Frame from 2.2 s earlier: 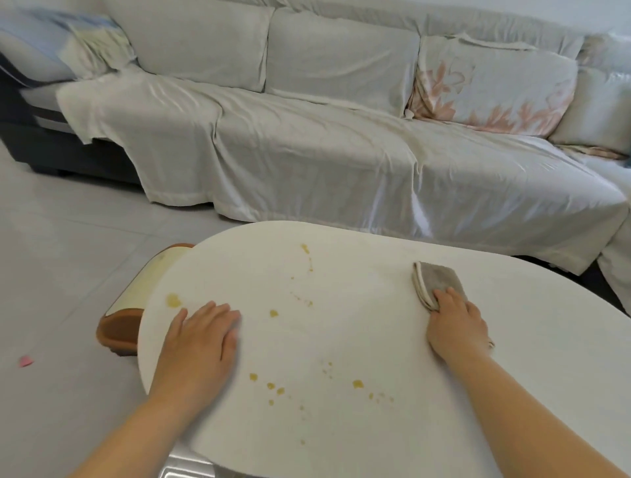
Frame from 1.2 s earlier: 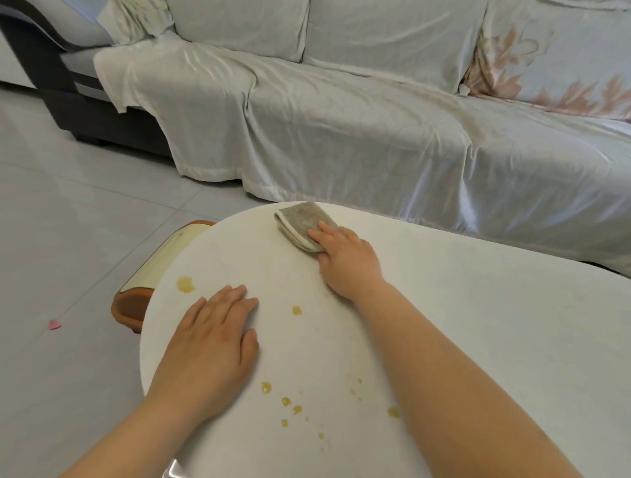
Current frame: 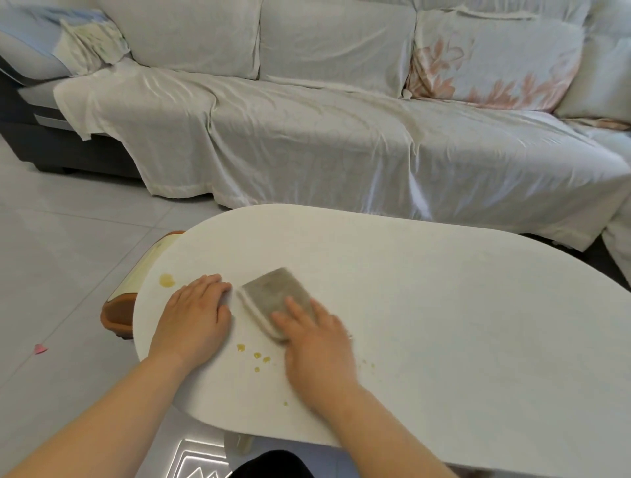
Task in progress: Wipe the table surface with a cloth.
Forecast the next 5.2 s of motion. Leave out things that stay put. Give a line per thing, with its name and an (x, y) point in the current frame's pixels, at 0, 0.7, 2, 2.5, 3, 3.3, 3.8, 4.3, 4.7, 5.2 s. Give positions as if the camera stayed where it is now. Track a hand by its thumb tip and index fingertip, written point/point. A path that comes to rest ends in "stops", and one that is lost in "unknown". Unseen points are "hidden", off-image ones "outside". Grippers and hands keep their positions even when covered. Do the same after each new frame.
folded grey-brown cloth: (277, 303) (279, 352) (270, 224) (159, 283) (159, 290) (247, 243) (183, 362) (192, 346) (225, 349) (293, 235)
left hand: (222, 297)/(228, 277) (190, 324)/(201, 312) (173, 326)/(190, 319) (171, 356)/(185, 347) (164, 358)/(181, 359) (157, 352)/(170, 328) (178, 275)/(187, 252) (180, 274)/(188, 255) (178, 272)/(191, 253) (195, 282)/(203, 257)
right hand: (292, 334)/(273, 298) (290, 448)/(275, 396) (277, 241)/(263, 223) (184, 301)/(153, 290) (190, 312)/(156, 295) (261, 261)/(244, 242) (199, 424)/(180, 419) (234, 400)/(201, 383) (262, 432)/(234, 389) (305, 259)/(289, 234)

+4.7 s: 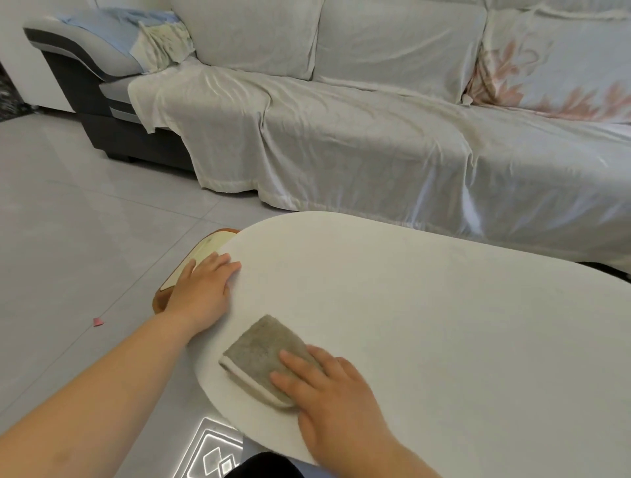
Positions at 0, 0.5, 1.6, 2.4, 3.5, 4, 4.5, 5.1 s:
folded grey-brown cloth: (268, 360) (340, 246) (515, 290) (563, 391) (582, 405) (590, 406) (529, 292) (590, 322)
left hand: (228, 274)/(240, 255) (243, 285)/(251, 260) (253, 279)/(253, 262) (389, 327)/(390, 310) (407, 323)/(407, 306) (407, 319)/(410, 307) (432, 314)/(428, 293) (431, 315)/(428, 295)
right hand: (299, 453)/(274, 402) (351, 272)/(336, 245) (514, 316)/(517, 293) (616, 433)/(595, 399) (572, 435)/(564, 399) (586, 433)/(574, 410) (524, 308)/(518, 290) (582, 337)/(572, 328)

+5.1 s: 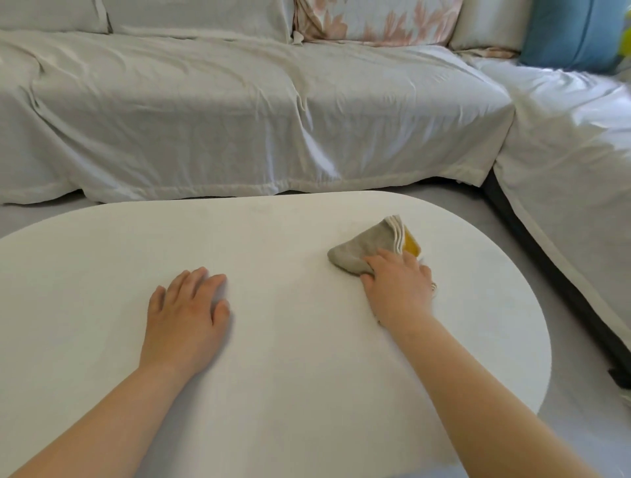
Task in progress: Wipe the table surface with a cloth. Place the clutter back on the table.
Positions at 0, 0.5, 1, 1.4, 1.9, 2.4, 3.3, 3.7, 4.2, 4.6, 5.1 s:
folded grey-brown cloth: (376, 246) (419, 286) (454, 308) (471, 292) (495, 309) stops
green spray bottle with dark liquid: hidden hidden hidden hidden (344, 456) (344, 456) (341, 405) (353, 456) outside outside (479, 248)
left hand: (217, 295)/(220, 271) (220, 295)/(222, 270) (220, 295)/(222, 271) (236, 312)/(236, 293) (267, 439)/(275, 379) outside (279, 463)/(282, 418) (277, 454)/(285, 414) outside outside/(385, 470) (292, 335)/(302, 308)
right hand: (364, 265)/(363, 257) (430, 261)/(429, 238) (442, 299)/(448, 263) (455, 314)/(467, 272) (457, 386)/(453, 354) (466, 430)/(452, 389) (323, 395)/(367, 368) (335, 448)/(375, 421) outside outside (449, 242)/(526, 202)

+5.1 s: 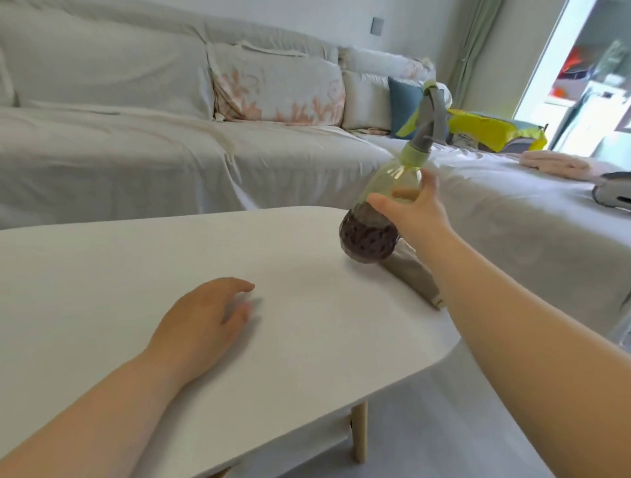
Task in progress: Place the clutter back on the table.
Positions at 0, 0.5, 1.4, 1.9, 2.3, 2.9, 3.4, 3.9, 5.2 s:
green spray bottle with dark liquid: (387, 197) (367, 193) (362, 201) stops
amber flower-shaped snack box: outside outside outside outside outside (226, 474) outside outside outside
dark teal tissue pack: (250, 412) (250, 412) (250, 412) (250, 412) (246, 406) (302, 396) (301, 395) (317, 423) outside
left hand: (250, 298)/(256, 276) (258, 297)/(265, 273) (333, 432)/(332, 432) (195, 461)/(203, 438) outside/(191, 443) outside/(256, 446) (211, 449)/(190, 428) outside/(194, 465) outside
right hand: (366, 192)/(408, 163) (344, 183)/(375, 164) (397, 399)/(380, 416) (276, 416)/(290, 401) (250, 381)/(267, 380) (306, 383)/(321, 384) (304, 383)/(314, 383) (324, 433)/(340, 419) outside

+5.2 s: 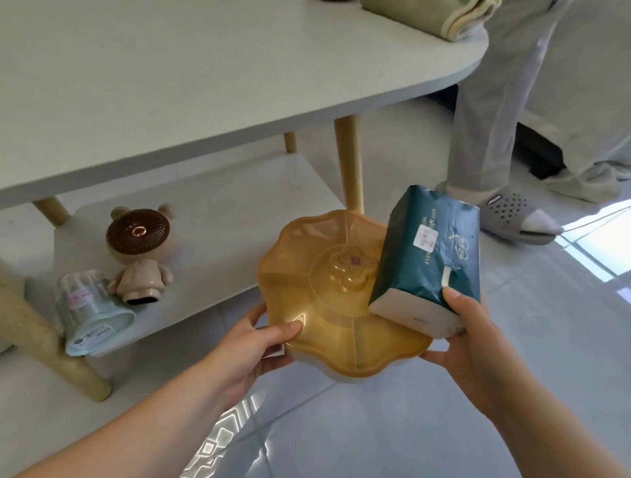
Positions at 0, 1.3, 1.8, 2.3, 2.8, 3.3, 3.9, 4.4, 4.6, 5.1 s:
amber flower-shaped snack box: (343, 293) outside outside outside outside outside outside stops
dark teal tissue pack: (428, 259) hidden outside outside outside outside outside outside outside (318, 38)
left hand: (303, 329)/(284, 296) outside/(569, 152) outside outside (30, 4)/outside outside outside outside outside outside

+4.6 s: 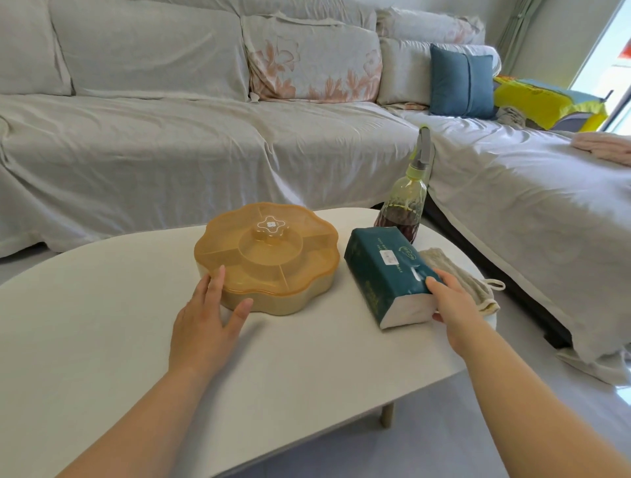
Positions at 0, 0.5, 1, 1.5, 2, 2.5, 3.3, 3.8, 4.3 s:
dark teal tissue pack: (392, 276) (386, 319) (325, 334) (312, 335) stops
bear-shaped mini fan: (237, 434) (237, 434) (237, 434) (237, 434) (237, 434) (224, 418) (261, 439) (335, 457) outside
pale green container with clear lid: outside outside outside outside outside (184, 448) (220, 447) (297, 449) outside
left hand: (247, 296)/(219, 262) (267, 298)/(247, 262) (297, 382)/(291, 345) (329, 450)/(335, 436) (215, 471)/(215, 453) (202, 441)/(180, 424) (233, 462)/(215, 439) (309, 454)/(294, 438) outside/(349, 452)
right hand: (425, 275)/(421, 265) (425, 299)/(409, 288) (343, 285)/(346, 262) (393, 301)/(386, 301) (338, 434)/(332, 443) (228, 418)/(251, 394) (253, 448)/(251, 440) (322, 464)/(320, 454) outside/(387, 473)

